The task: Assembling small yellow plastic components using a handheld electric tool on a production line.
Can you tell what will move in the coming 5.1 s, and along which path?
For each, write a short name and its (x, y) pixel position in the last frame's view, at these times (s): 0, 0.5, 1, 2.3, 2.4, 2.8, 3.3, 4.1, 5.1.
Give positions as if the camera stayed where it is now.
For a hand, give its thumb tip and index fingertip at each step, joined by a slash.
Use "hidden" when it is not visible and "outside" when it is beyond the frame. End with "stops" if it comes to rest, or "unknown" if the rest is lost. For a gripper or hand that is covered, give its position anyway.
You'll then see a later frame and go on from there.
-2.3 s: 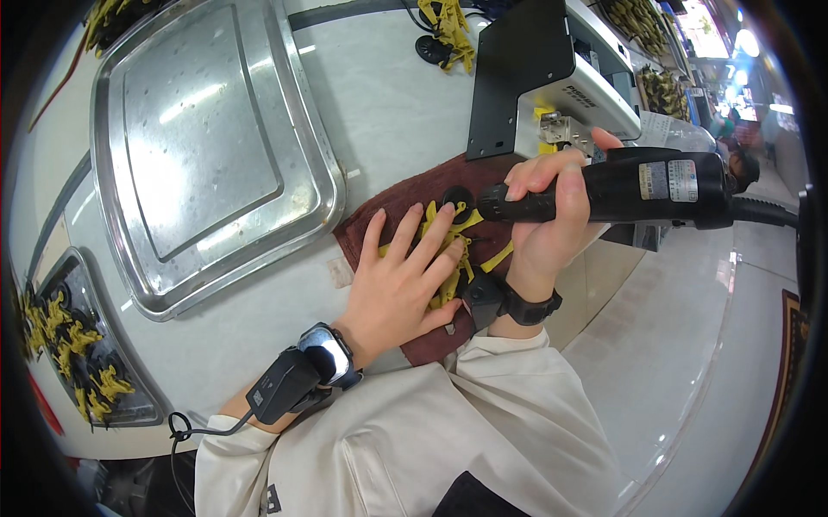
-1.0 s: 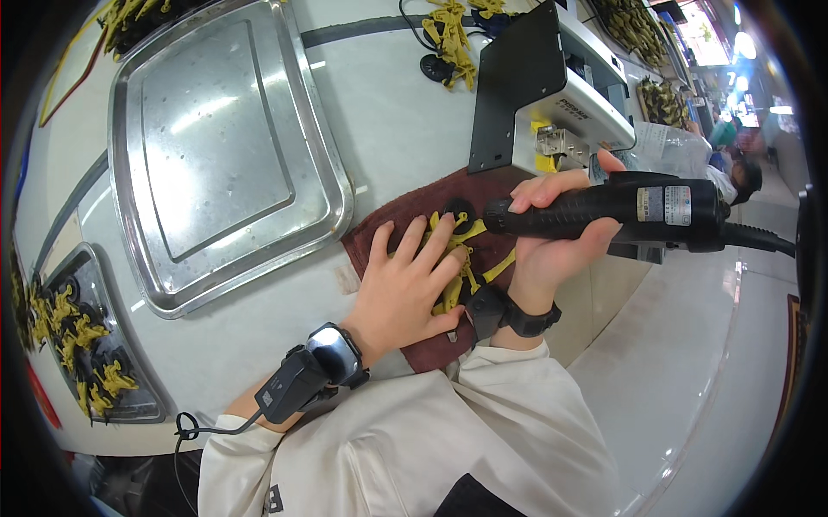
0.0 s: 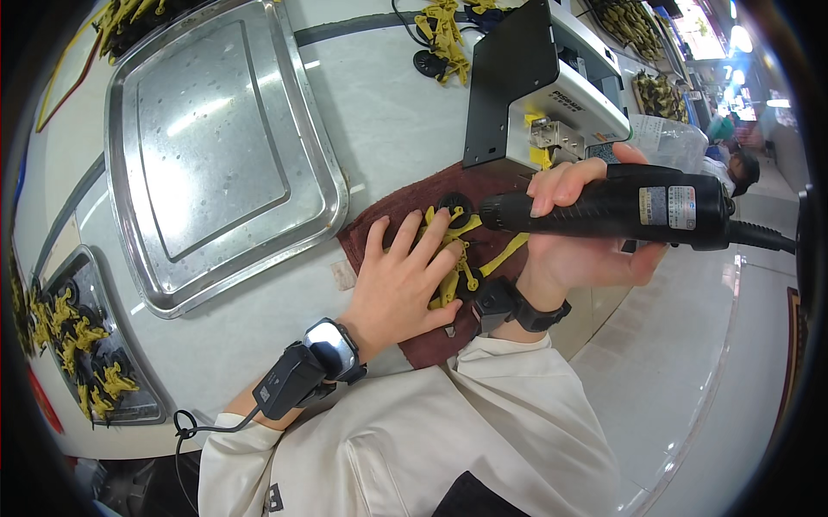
black electric screwdriver: (608, 207) (602, 204) (602, 207) (606, 213) (609, 214) (600, 209) (607, 215) (606, 179) (704, 211)
right hand: (671, 246)/(626, 136) (666, 231)/(610, 138) (667, 239)/(603, 147) (670, 245)/(606, 146) (672, 248)/(610, 147) (664, 244)/(593, 158) (675, 259)/(607, 160) (698, 232)/(611, 109) (752, 205)/(734, 163)

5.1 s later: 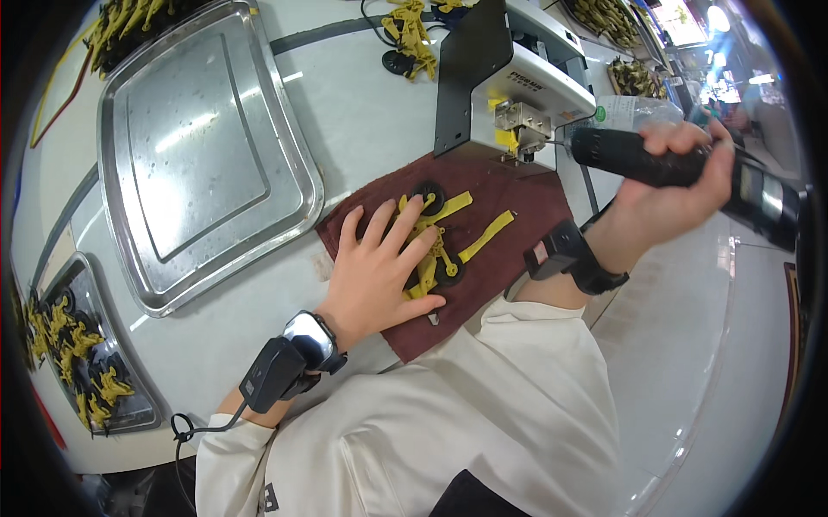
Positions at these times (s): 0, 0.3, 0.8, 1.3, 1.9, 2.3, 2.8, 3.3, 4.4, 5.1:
black electric screwdriver: (679, 171) (645, 178) (567, 290) (561, 290) (615, 230) (574, 287) (585, 285) (586, 282) (521, 334) (520, 342)
left hand: (437, 295)/(434, 233) (435, 294)/(437, 231) (438, 294)/(440, 232) (437, 293)/(439, 230) (438, 295)/(443, 234) (440, 285)/(434, 262) (433, 277)/(430, 267) (434, 280)/(441, 266) (425, 291)/(437, 236) (424, 293)/(435, 234)
right hand: (727, 156)/(705, 120) (675, 173)/(654, 134) (604, 323)/(602, 240) (532, 299)/(589, 241) (629, 205)/(643, 198) (644, 318)/(658, 241) (649, 302)/(656, 234) (654, 298)/(656, 224) (487, 345)/(548, 277) (473, 349)/(512, 303)

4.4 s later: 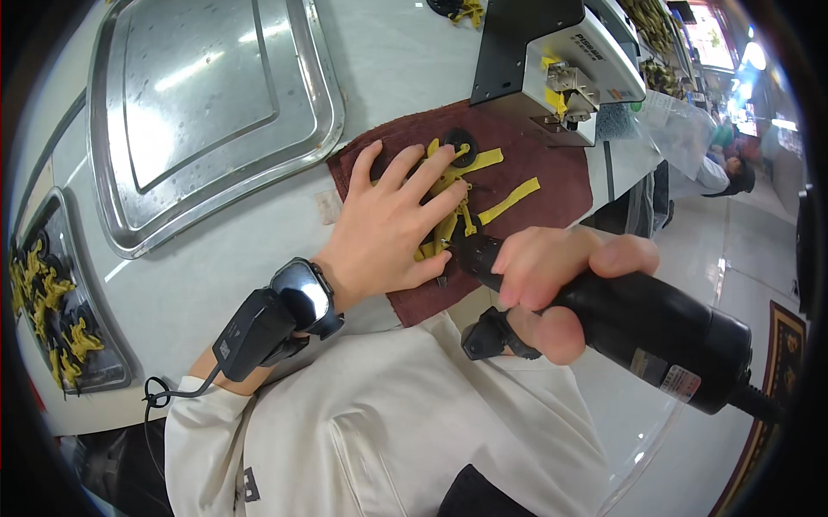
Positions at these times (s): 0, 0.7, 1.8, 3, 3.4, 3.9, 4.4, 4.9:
black electric screwdriver: (608, 310) (597, 321) (577, 95) (597, 95) stops
empty steel tray: (207, 96) (207, 96) (207, 96) (184, 200) (193, 96) (748, 138) (683, 231) (668, 206)
right hand: (527, 319)/(617, 248) (507, 322)/(570, 273) (574, 141)/(609, 113) (375, 319)/(319, 236) (501, 364)/(555, 246) (690, 294)/(687, 277) (650, 271)/(655, 269) (647, 242)/(652, 238)

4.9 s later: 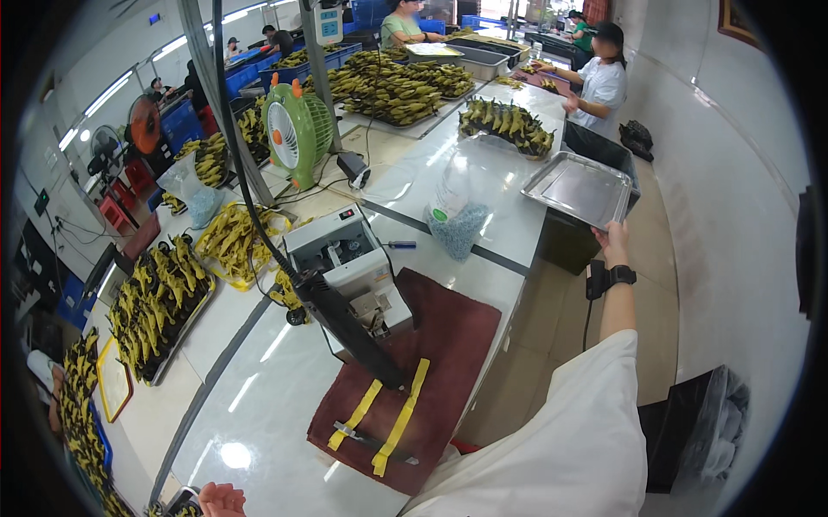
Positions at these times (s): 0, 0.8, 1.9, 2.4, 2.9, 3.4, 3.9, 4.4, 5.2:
empty steel tray: (580, 189) (557, 147) hidden hidden hidden hidden hidden hidden hidden
left hand: (211, 501)/(214, 481) (223, 511)/(221, 494) (169, 407)/(155, 400) (136, 500)/(132, 509) outside unknown
right hand: (609, 224)/(611, 214) (583, 157)/(583, 157) (442, 352)/(433, 337) (298, 390)/(295, 383) (210, 450)/(200, 426) outside/(191, 503) outside outside outside/(209, 502)

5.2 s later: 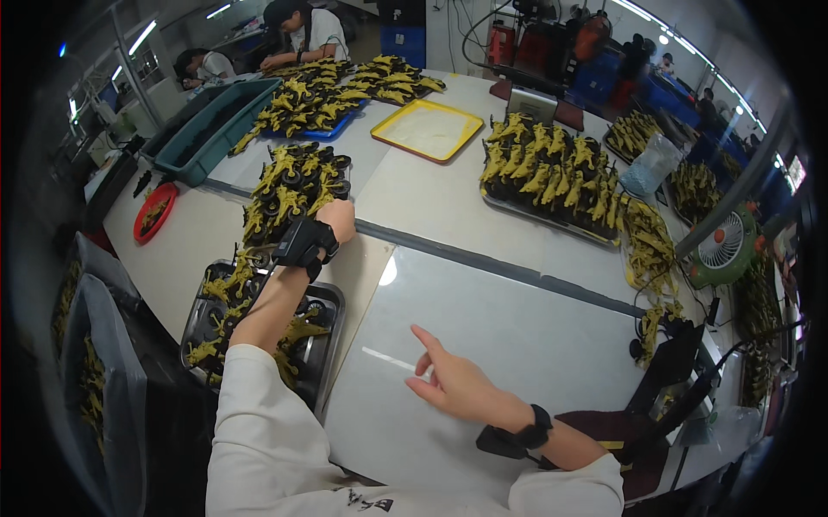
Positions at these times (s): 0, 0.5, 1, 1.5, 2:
tray piled high with toy motorcycles: (298, 194) (409, 247) (479, 293) (512, 321) (519, 315)
left hand: (343, 222)/(340, 220) (450, 292)/(448, 291) (520, 347)/(520, 344) (568, 380)/(575, 375) (428, 287)/(426, 271)
right hand: (413, 384)/(420, 328) (620, 482)/(641, 441) (601, 472)/(622, 438) (667, 466)/(689, 440) (662, 414)/(692, 401)

